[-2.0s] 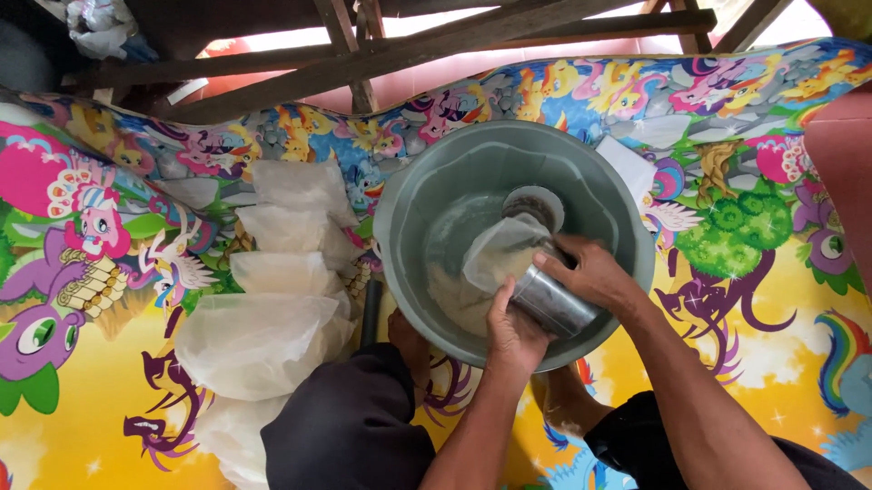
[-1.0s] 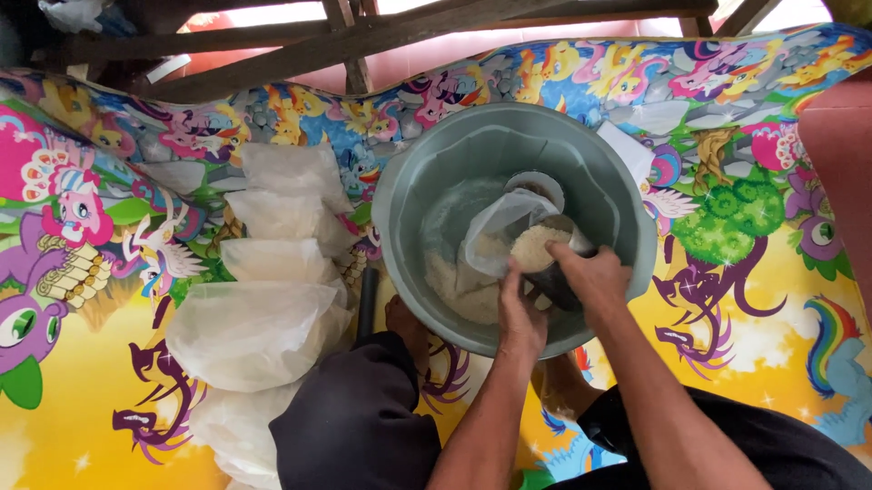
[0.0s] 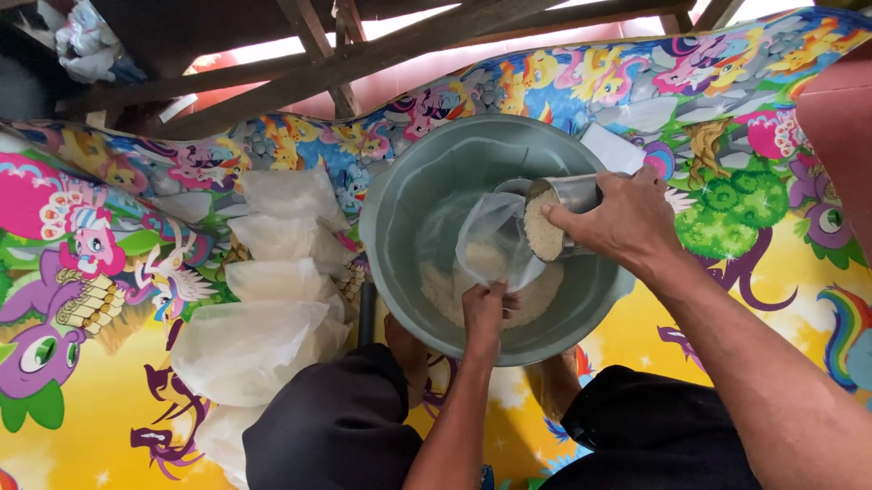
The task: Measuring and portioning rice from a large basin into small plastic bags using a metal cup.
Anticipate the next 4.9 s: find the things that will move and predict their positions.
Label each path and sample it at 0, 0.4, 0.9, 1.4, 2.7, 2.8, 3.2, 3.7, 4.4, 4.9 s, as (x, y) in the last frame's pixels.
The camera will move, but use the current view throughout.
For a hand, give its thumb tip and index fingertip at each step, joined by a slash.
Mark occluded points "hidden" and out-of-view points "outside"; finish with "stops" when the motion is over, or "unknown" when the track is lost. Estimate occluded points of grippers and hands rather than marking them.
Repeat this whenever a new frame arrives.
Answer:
steel measuring cup: (570, 214) (576, 193) (577, 180) (561, 165) (567, 134) (570, 134) (564, 128) (568, 125) (560, 124) (561, 117)
right hand: (551, 206)/(599, 185) (542, 194)/(606, 155) (541, 178)/(606, 144) (530, 176)/(591, 130) (538, 161)/(594, 103) (538, 160)/(596, 102) (532, 161)/(587, 89) (536, 157)/(594, 88) (532, 162)/(582, 90) (527, 152)/(585, 81)

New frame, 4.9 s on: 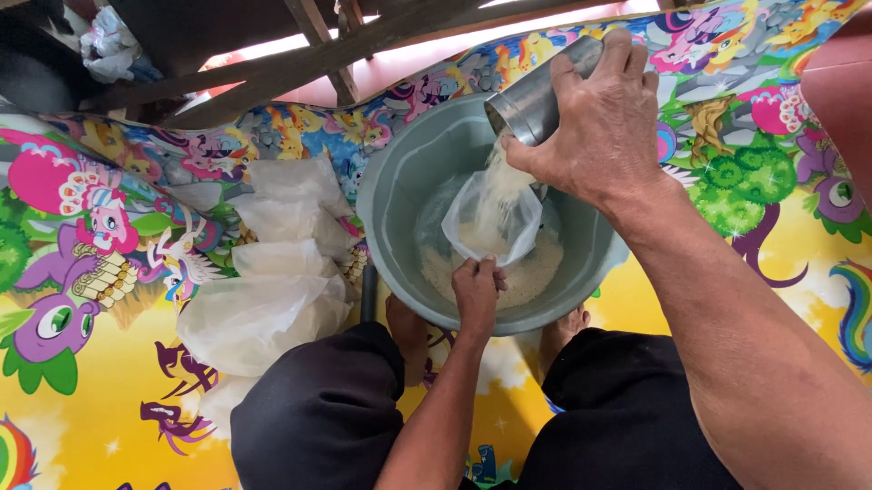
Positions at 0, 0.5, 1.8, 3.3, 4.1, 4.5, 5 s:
steel measuring cup: (541, 97) (536, 92) (535, 90) (528, 85) (518, 92) stops
right hand: (509, 133)/(563, 60) (510, 129)/(556, 55) (512, 131)/(553, 47) (502, 134)/(541, 47) (493, 144)/(526, 52) (497, 139)/(534, 48) (499, 140)/(532, 50)

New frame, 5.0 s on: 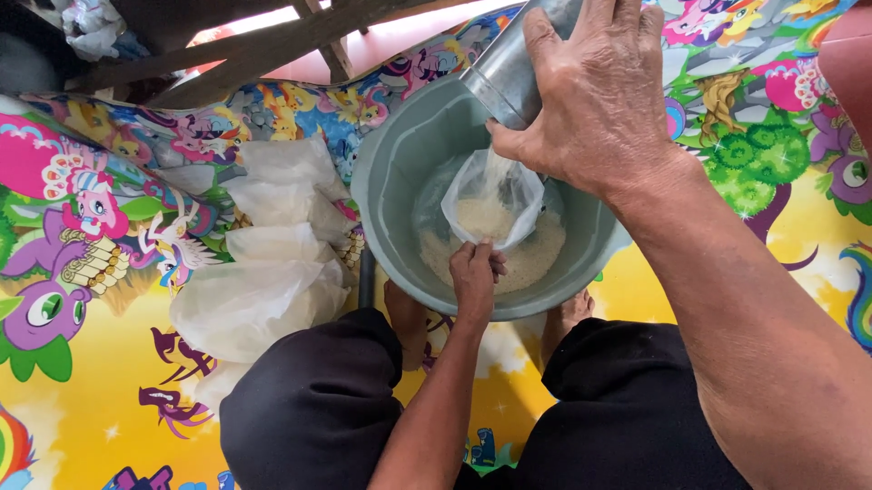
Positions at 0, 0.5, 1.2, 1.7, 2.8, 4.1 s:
steel measuring cup: (518, 63) (513, 63) (510, 66) (507, 72) (508, 81) (592, 56)
clear plastic bag of rice: (492, 203) (491, 201) (488, 202) (486, 204) (477, 215) (488, 216)
left hand: (485, 242)/(496, 253) (484, 242)/(496, 252) (483, 242)/(492, 253) (480, 242)/(490, 253) (465, 248)/(439, 220) (463, 202)/(455, 205)
right hand: (500, 117)/(538, 14) (501, 115)/(535, 8) (500, 117)/(523, 17) (498, 130)/(516, 31) (498, 145)/(508, 51) (554, 97)/(626, 15)

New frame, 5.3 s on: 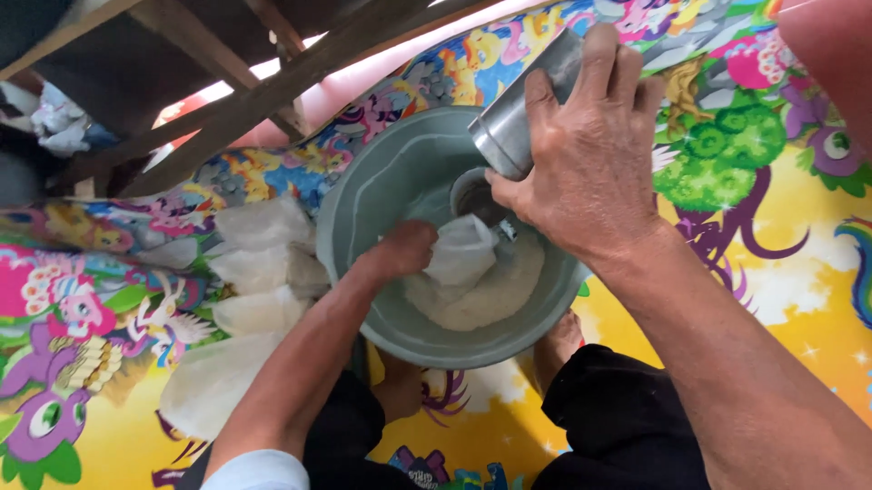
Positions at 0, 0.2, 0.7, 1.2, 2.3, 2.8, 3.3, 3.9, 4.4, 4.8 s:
steel measuring cup: (526, 109) (486, 105) (468, 109) (514, 145) (418, 282) (434, 288) (475, 242) (472, 220) (469, 200) (469, 200)
clear plastic bag of rice: (459, 253) (433, 252) (395, 208) (408, 210) stops
green-patterned enamel mug: (476, 195) (476, 195) (476, 195) (476, 195) (476, 195) (468, 201) (473, 170) (452, 164) (464, 232) (460, 242)
left hand: (422, 254)/(426, 249) (405, 244)/(410, 236) (360, 192)/(366, 196) (377, 216)/(380, 185) (401, 285)/(406, 289) (413, 293)/(416, 298) (466, 255)/(460, 254) (475, 284)/(485, 271) (479, 273)/(472, 286) (455, 271)/(455, 277)
right hand: (500, 158)/(545, 72) (471, 156)/(516, 65) (458, 158)/(498, 66) (497, 185)/(545, 100) (500, 241)/(509, 244) (502, 215)/(515, 225) (538, 196)/(544, 210) (543, 195)/(577, 216) (514, 260)/(541, 265) (511, 276)/(533, 269)

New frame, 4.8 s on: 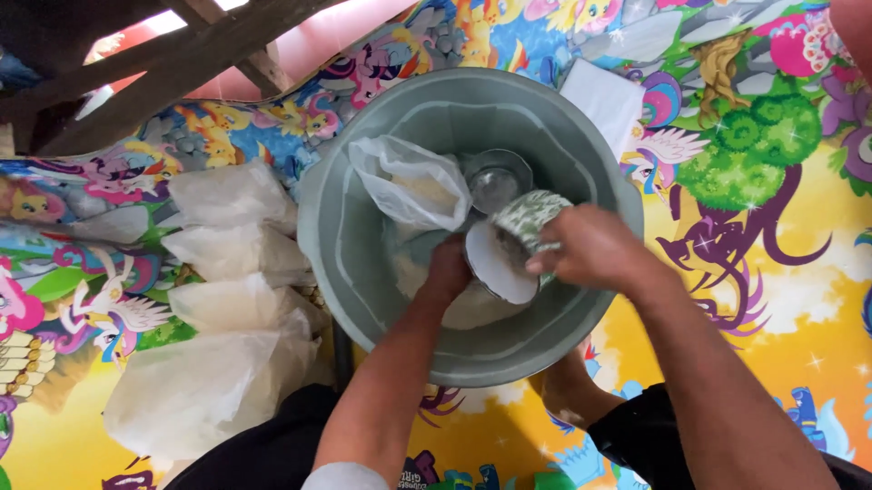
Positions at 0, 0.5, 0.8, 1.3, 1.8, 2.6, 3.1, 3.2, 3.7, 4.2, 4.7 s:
green-patterned enamel mug: (515, 245) (512, 235) (497, 248) (465, 254) (501, 241) (579, 181) (526, 212) (514, 225) (467, 246) (483, 222) (483, 222)
left hand: (456, 247)/(456, 253) (436, 260)/(416, 260) (441, 268)/(430, 273) (441, 251)/(448, 276) (451, 245)/(454, 232) (545, 264)/(542, 260) (484, 302)/(478, 298) (474, 301)/(485, 289) (419, 264)/(418, 257) (457, 246)/(460, 257) (435, 269)/(425, 267)
right hand: (535, 267)/(558, 259) (501, 284)/(506, 292) (486, 288)/(489, 301) (476, 274)/(495, 273) (524, 237)/(541, 238) (540, 212)/(557, 229) (525, 217)/(551, 235) (518, 227)/(544, 241) (498, 249)/(510, 258) (534, 224)/(541, 233) (475, 305)/(483, 309)

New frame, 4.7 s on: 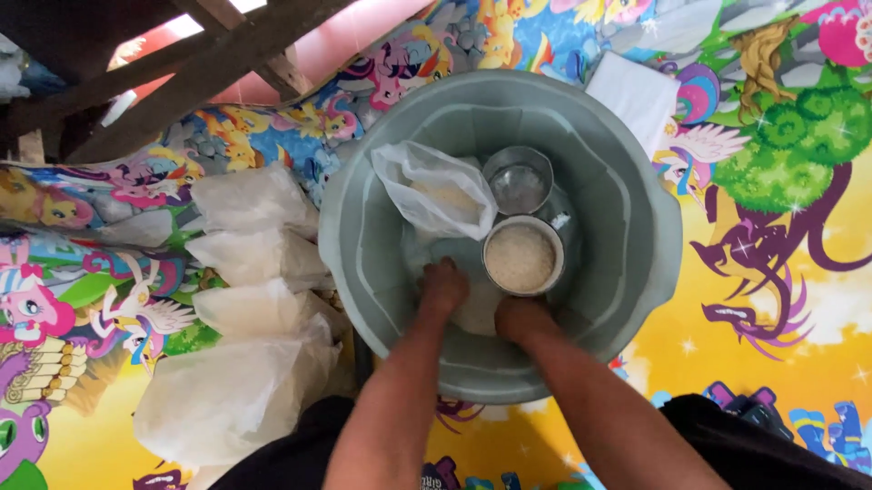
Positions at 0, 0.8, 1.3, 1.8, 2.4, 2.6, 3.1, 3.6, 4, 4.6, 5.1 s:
steel measuring cup: (518, 181) (518, 181) (518, 181) (518, 181) (518, 181) (518, 181) (518, 181) (529, 183) (528, 170) (450, 292) (465, 278)
left hand: (460, 274)/(450, 271) (450, 257)/(457, 255) (459, 247)/(470, 254) (460, 269)/(463, 265) (457, 277)/(447, 284) (461, 243)/(466, 257) (433, 198)/(431, 210) (436, 202)/(441, 215) (421, 187)/(419, 187) (427, 195)/(429, 205) (445, 310)/(440, 287)
right hand: (501, 312)/(509, 316) (472, 263)/(471, 267) (499, 283)/(506, 282) (479, 308)/(479, 299) (449, 301)/(461, 316) (504, 279)/(490, 277) (552, 198)/(558, 204) (564, 174)/(557, 196) (563, 175)/(565, 163) (480, 291)/(479, 288) (544, 225)/(550, 221)

